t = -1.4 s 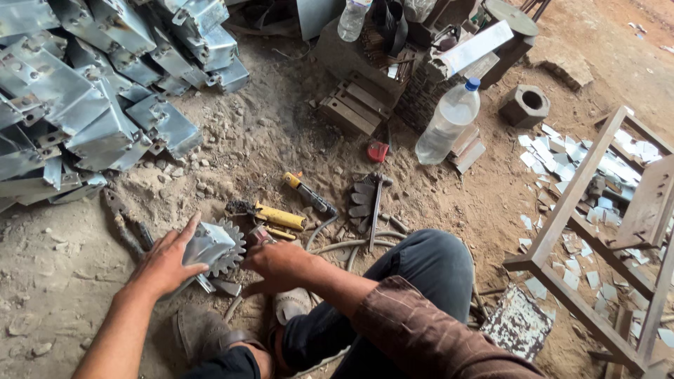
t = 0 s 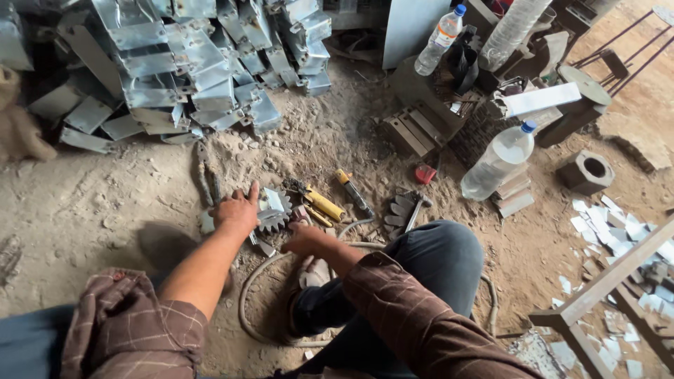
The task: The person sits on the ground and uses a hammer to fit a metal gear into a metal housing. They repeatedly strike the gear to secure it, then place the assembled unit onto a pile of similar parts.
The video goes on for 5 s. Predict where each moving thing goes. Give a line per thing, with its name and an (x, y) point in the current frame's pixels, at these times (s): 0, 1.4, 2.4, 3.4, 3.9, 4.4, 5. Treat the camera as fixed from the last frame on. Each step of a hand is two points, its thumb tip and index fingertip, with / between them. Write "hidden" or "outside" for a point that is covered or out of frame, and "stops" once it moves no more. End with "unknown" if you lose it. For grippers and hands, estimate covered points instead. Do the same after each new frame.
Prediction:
wooden-handled hammer: (302, 224) (299, 236) (326, 174) (281, 203) (290, 203) (289, 211) (276, 202)
galvanized sheet-metal housing: (251, 208) (233, 213) (270, 198) (274, 195) (279, 196) (281, 193) (275, 201)
left hand: (260, 223)/(253, 178) (247, 224)/(232, 178) (270, 217)/(253, 198) (274, 212)/(260, 202) stops
right hand: (285, 251)/(293, 228) (305, 263)/(305, 261) (320, 194)/(316, 194) (284, 214)/(285, 228) (290, 203)/(290, 222) (286, 219)/(292, 235) (277, 210)/(283, 227)

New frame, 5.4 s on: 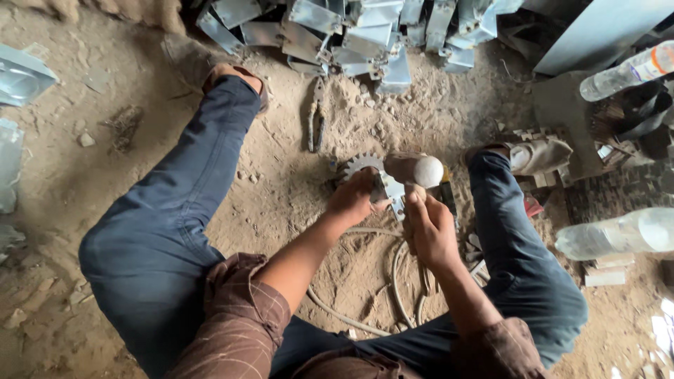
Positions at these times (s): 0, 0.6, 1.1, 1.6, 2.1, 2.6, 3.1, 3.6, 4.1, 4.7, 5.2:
wooden-handled hammer: (414, 187) (401, 177) (430, 203) (461, 221) (423, 216) (416, 209) (404, 211) (396, 195) (405, 196) (432, 201) (441, 201)
galvanized sheet-metal housing: (386, 187) (389, 185) (393, 186) (347, 181) (337, 196) (344, 192) (345, 197) (348, 195) (347, 186) (356, 185) (356, 159)
left hand: (382, 199)/(375, 177) (374, 196)/(374, 180) (383, 199)/(378, 190) (336, 197)/(366, 162) (333, 206)/(352, 177) (337, 197)/(357, 185) (339, 196)/(348, 190) (337, 196)/(350, 190) (337, 198)/(355, 186) (357, 202)/(364, 186) (361, 175)/(372, 180)
right hand: (414, 193)/(405, 212) (397, 186)/(398, 210) (430, 209)/(419, 228) (448, 223)/(443, 236) (419, 221)/(410, 237) (418, 219)/(402, 233) (403, 209)/(392, 223) (398, 200)/(391, 220) (406, 203)/(396, 223) (429, 204)/(419, 224) (439, 203)/(428, 219)

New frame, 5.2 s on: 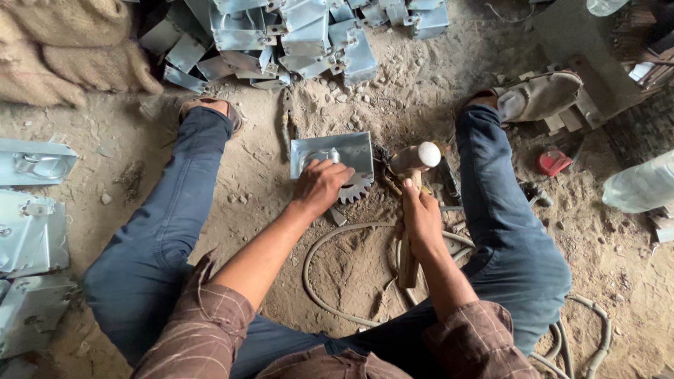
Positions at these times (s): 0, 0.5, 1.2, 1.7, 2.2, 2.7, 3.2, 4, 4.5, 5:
wooden-handled hammer: (413, 178) (418, 172) (421, 171) (424, 170) (397, 194) (391, 183) (402, 170) (396, 182) (389, 206) (390, 206)
galvanized sheet-metal housing: (331, 157) (337, 172) (349, 185) (345, 172) (345, 177) (340, 172) (342, 172) (342, 169) (347, 174) (354, 181)
left hand: (339, 171)/(353, 172) (360, 171)/(356, 158) (336, 162)/(359, 151) (338, 175)/(354, 147) (332, 172)/(348, 156) (328, 172)/(347, 154) (325, 174)/(345, 156) (322, 172)/(345, 149) (331, 175)/(352, 155) (331, 185)/(360, 159)

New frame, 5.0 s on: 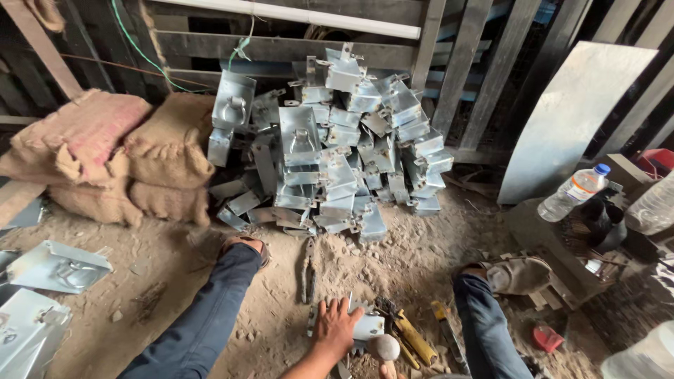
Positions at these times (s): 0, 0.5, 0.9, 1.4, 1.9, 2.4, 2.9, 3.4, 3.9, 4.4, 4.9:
wooden-handled hammer: (385, 358) (392, 350) (393, 345) (404, 334) (403, 333) (397, 334) (396, 324) (387, 328) (386, 356) (407, 349) (391, 356)
galvanized sheet-metal housing: (354, 325) (352, 322) (352, 322) (360, 324) (362, 322) (354, 324) (349, 320) (341, 325) (344, 324) (341, 320) (341, 312)
left hand: (333, 326)/(360, 305) (335, 325)/(358, 304) (334, 325)/(360, 302) (339, 327)/(363, 305) (343, 326)/(365, 302) (342, 334)/(354, 309) (334, 338)/(344, 307) (323, 323)/(346, 304) (326, 321)/(347, 306) (353, 342)/(342, 302) (348, 340)/(339, 297)
right hand: (375, 340)/(374, 351) (386, 351)/(389, 364) (393, 349)/(392, 372) (396, 332)/(392, 337) (400, 333)/(402, 344) (392, 339)/(396, 363) (385, 344)/(388, 359) (387, 329)/(386, 352) (384, 356)/(380, 377) (404, 348)/(390, 371) (391, 348)/(378, 374)

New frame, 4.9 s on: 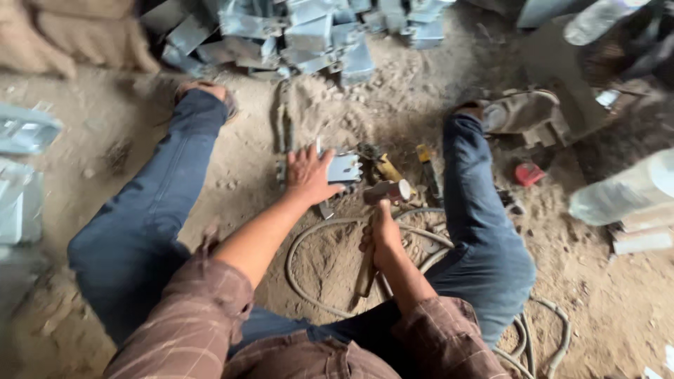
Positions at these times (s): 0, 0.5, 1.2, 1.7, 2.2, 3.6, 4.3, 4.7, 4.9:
wooden-handled hammer: (382, 207) (387, 206) (393, 205) (403, 203) (380, 194) (368, 177) (401, 181) (385, 187) (405, 202)
galvanized sheet-metal housing: (331, 168) (314, 178) (315, 178) (324, 181) (319, 183) (319, 182) (324, 151) (332, 162) (331, 164)
left hand: (338, 195)/(328, 153) (317, 193)/(315, 150) (322, 180)/(327, 165) (332, 175)/(318, 164) (330, 183)/(321, 174) (330, 185)/(322, 179) (320, 167)/(318, 167) (333, 193)/(334, 192) (334, 193)/(331, 193)
right hand: (382, 201)/(369, 223) (380, 200)/(373, 220) (384, 200)/(377, 219) (394, 198)/(381, 218) (378, 197)/(373, 218) (361, 183)/(365, 200) (397, 185)/(391, 206) (383, 191)/(378, 212) (402, 211)/(390, 227)

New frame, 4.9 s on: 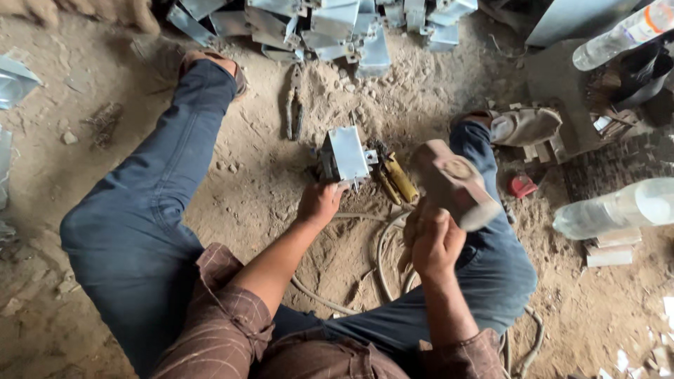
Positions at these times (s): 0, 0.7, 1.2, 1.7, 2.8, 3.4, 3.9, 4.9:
wooden-handled hammer: (442, 204) (389, 185) (393, 196) (377, 197) (409, 203) (410, 205) (392, 192) (388, 169)
galvanized sheet-metal housing: (345, 156) (347, 154) (351, 157) (351, 154) (346, 155) (339, 169) stops
left hand: (345, 186)/(340, 185) (347, 184)/(348, 183) (350, 183)/(351, 185) (350, 181)/(349, 184) (349, 173)/(348, 161) (335, 143)/(330, 157) (340, 144)/(338, 153) (341, 148)/(341, 154)
right hand: (441, 213)/(421, 227) (385, 194)/(387, 209) (381, 198)/(385, 210) (369, 207)/(381, 216) (405, 206)/(395, 224) (407, 206)/(397, 225) (392, 195)/(386, 210) (389, 172)/(387, 189)

